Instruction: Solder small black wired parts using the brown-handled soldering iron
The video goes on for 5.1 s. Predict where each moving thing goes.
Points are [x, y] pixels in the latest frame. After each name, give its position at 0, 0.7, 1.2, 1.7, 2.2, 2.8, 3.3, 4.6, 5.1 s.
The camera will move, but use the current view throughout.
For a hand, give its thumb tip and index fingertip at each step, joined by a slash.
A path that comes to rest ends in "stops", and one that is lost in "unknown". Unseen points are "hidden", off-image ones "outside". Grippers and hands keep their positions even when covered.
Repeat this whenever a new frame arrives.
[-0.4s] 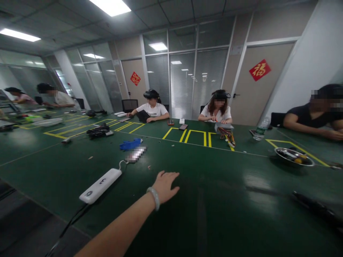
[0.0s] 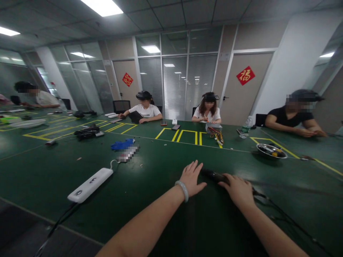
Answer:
brown-handled black corded soldering iron: [223, 178] [204, 178] [198, 175] [197, 174] [185, 175] stops
left hand: [206, 186]/[203, 166] [200, 180]/[200, 172] [202, 181]/[203, 171] [200, 178]/[202, 171] [188, 179]/[191, 173] [212, 190]/[212, 183] [212, 187]/[211, 182] stops
right hand: [223, 182]/[225, 177] [226, 189]/[228, 183] [220, 189]/[220, 183] [249, 205]/[243, 193] [247, 216]/[235, 211] [242, 209]/[236, 206] [235, 196]/[230, 194] [220, 190]/[219, 190] [219, 189]/[217, 188]

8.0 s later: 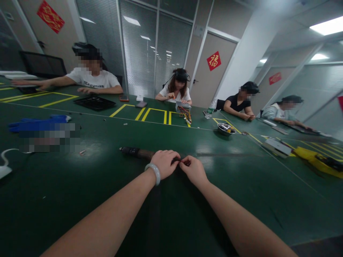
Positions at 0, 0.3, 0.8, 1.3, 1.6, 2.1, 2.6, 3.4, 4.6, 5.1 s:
brown-handled black corded soldering iron: [152, 156] [151, 154] [150, 154] [152, 155] [152, 155] [152, 155] [152, 155] [153, 155] hidden [255, 168]
left hand: [178, 161]/[179, 159] [175, 155]/[179, 151] [174, 158]/[175, 155] [177, 163]/[178, 161] [178, 163]/[178, 161] [178, 162]/[179, 160] [179, 161]/[178, 160] [178, 161]/[177, 158] [176, 164]/[174, 154] [176, 164]/[174, 154]
right hand: [182, 164]/[182, 164] [182, 163]/[183, 164] [188, 165]/[186, 162] [189, 163]/[187, 164] [186, 161]/[186, 161] stops

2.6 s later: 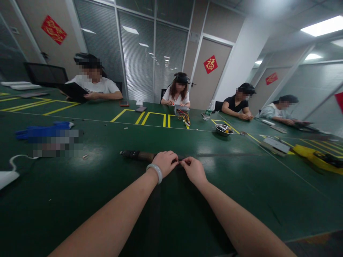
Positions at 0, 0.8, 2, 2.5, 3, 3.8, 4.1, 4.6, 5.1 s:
brown-handled black corded soldering iron: [152, 157] [153, 157] hidden [253, 167] [253, 167] [253, 167] [253, 167] [253, 167] [226, 158]
left hand: [178, 162]/[177, 161] [178, 162]/[176, 159] [175, 165]/[173, 155] [175, 165]/[173, 155] [174, 165]/[173, 155] [174, 165]/[174, 155] [175, 164]/[173, 155] [175, 164]/[173, 155] [175, 164]/[171, 150]

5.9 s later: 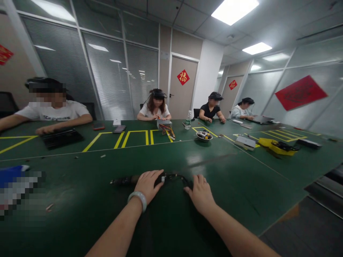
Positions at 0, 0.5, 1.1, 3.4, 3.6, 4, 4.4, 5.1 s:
left hand: [162, 182]/[163, 171] [159, 185]/[160, 175] [166, 189]/[167, 182] [163, 184]/[163, 184] [163, 185]/[163, 184] [162, 184]/[163, 183] [162, 184]/[163, 182] [164, 185]/[165, 183]
right hand: [186, 186]/[190, 176] [184, 166]/[183, 168] [176, 179]/[174, 180] unknown

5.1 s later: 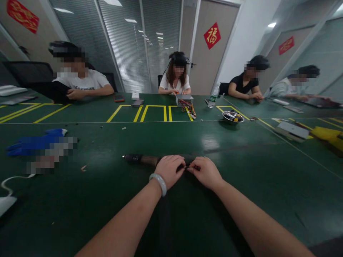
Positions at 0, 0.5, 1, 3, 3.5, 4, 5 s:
brown-handled black corded soldering iron: [158, 162] [159, 171] [158, 170] [157, 161] [156, 164] stops

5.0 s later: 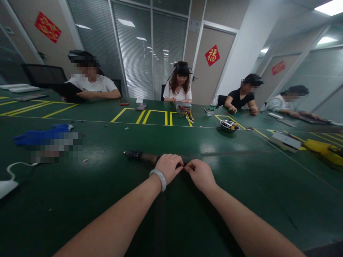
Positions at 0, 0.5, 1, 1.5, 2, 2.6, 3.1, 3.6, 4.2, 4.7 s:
brown-handled black corded soldering iron: [156, 159] [155, 159] [155, 161] [247, 173] [273, 178] [277, 177] [277, 177] [269, 175] [224, 159] [155, 165]
left hand: [182, 167]/[182, 166] [181, 167]/[182, 165] [183, 165]/[187, 156] [187, 169]/[190, 161] [187, 176]/[188, 163] [183, 172]/[187, 161] [184, 173]/[187, 162] [184, 173]/[188, 163] [186, 172]/[189, 162] [184, 162]/[186, 153]
right hand: [187, 168]/[187, 170] [185, 167]/[183, 164] [191, 168]/[189, 166] [276, 179]/[273, 179] [263, 168]/[267, 157] [180, 176]/[181, 160] [189, 175]/[193, 156] [280, 187]/[291, 173] [228, 163]/[231, 158] [180, 172]/[179, 157]

